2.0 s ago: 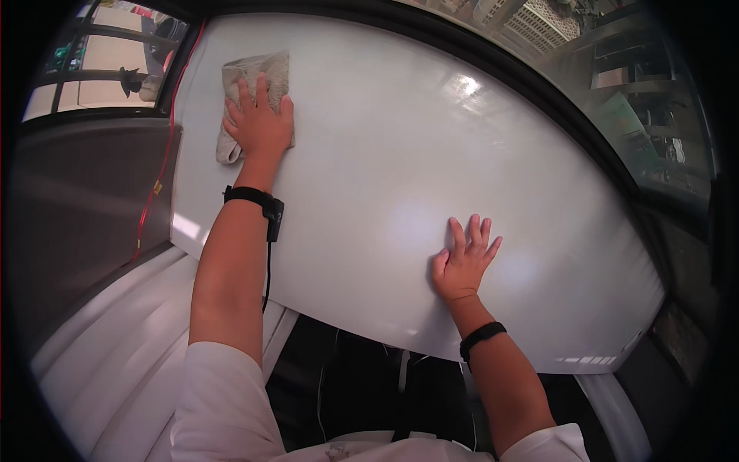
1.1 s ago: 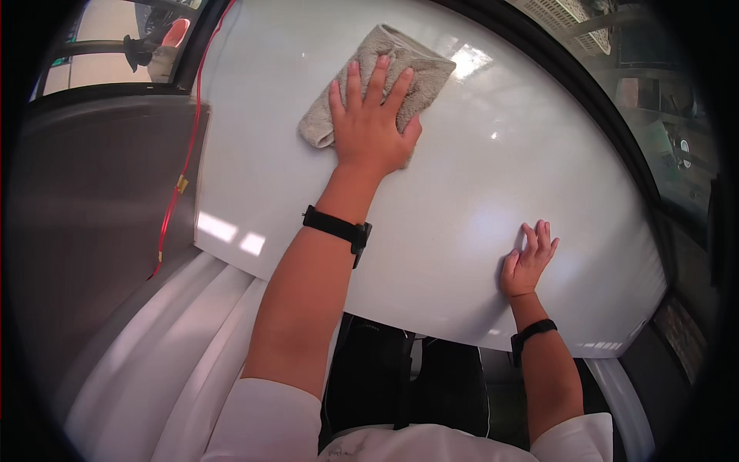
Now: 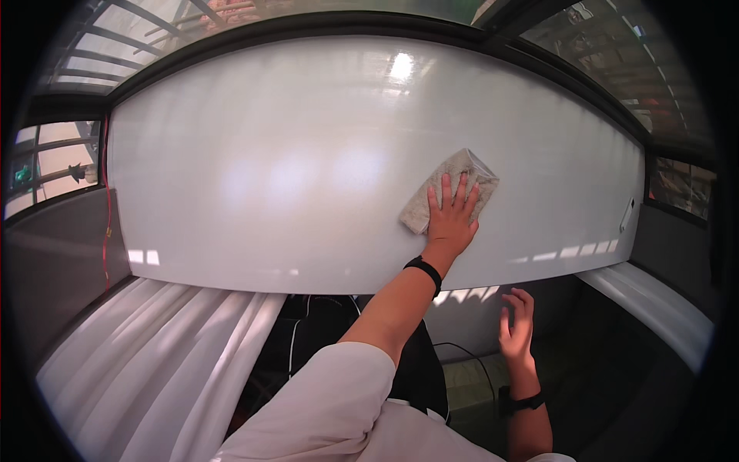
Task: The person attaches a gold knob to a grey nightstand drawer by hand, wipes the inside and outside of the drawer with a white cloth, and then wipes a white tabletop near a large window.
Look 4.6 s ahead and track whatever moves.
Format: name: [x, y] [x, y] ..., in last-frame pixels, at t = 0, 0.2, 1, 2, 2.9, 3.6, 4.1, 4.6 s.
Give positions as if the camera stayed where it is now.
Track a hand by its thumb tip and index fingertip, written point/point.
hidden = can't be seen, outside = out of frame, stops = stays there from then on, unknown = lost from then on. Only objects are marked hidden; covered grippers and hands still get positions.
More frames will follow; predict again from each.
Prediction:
off-white cleaning cloth: [450, 194] [451, 202] [143, 233] [419, 244] [153, 245] [275, 260] [499, 267] [521, 265]
left hand: [477, 218]/[479, 185] [466, 236]/[477, 204] [152, 235]/[139, 226] [434, 274]/[438, 244] [167, 258]/[155, 247] [322, 278]/[318, 252] [479, 297]/[492, 281] [562, 219]/[571, 212]
right hand: [507, 311]/[508, 296] [506, 323]/[509, 309] [320, 253]/[309, 227] [438, 278]/[446, 254] [159, 272]/[145, 259] [274, 292]/[272, 269] [482, 293]/[500, 272] [511, 262]/[533, 265]

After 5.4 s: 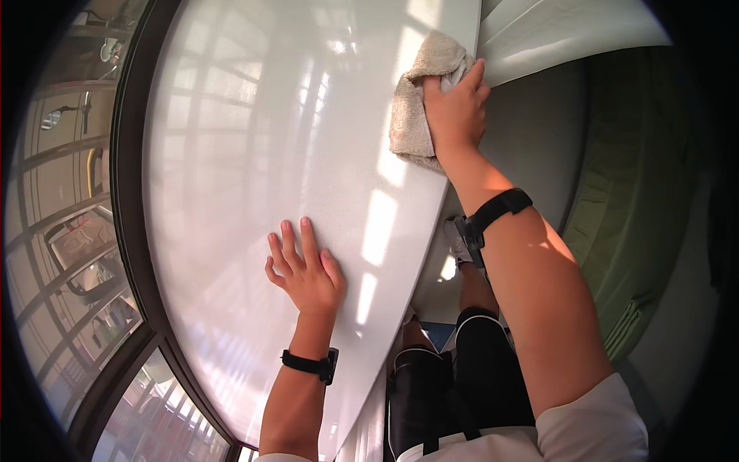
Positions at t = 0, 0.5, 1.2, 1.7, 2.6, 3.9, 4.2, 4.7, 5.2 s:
off-white cleaning cloth: [427, 102] [442, 14] outside [448, 33] [454, 42] [605, 257] [576, 222] [576, 169] hidden
left hand: [319, 253]/[301, 221] [317, 177]/[284, 165] [338, 167]/[300, 153] [338, 157]/[299, 145] [348, 157]/[310, 145] unknown
right hand: [427, 73]/[483, 62] outside outside [452, 6]/[483, 7] [456, 13]/[486, 11] [614, 247]/[630, 193] [597, 234]/[601, 170] [576, 155]/[563, 81] [479, 406]/[428, 409]

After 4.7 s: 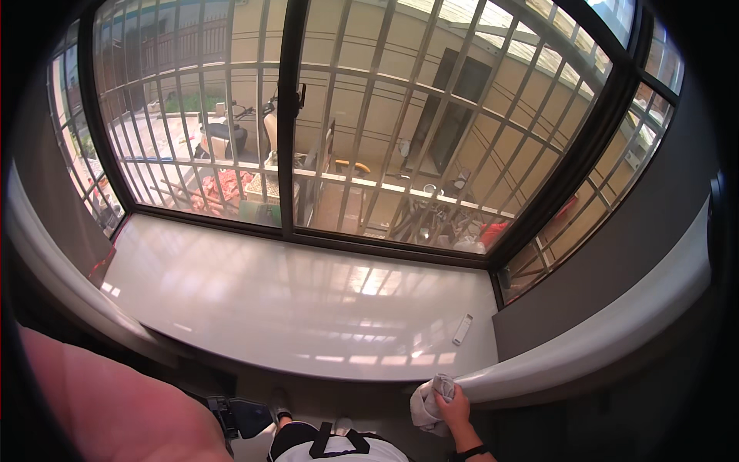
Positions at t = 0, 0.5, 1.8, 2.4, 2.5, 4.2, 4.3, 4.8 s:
off-white cleaning cloth: [432, 403] hidden [172, 375] [175, 344] [172, 344] hidden hidden hidden
right hand: [436, 394]/[450, 387] [369, 392]/[376, 371] [176, 373]/[167, 353] [172, 341]/[166, 324] [170, 341]/[163, 325] unknown

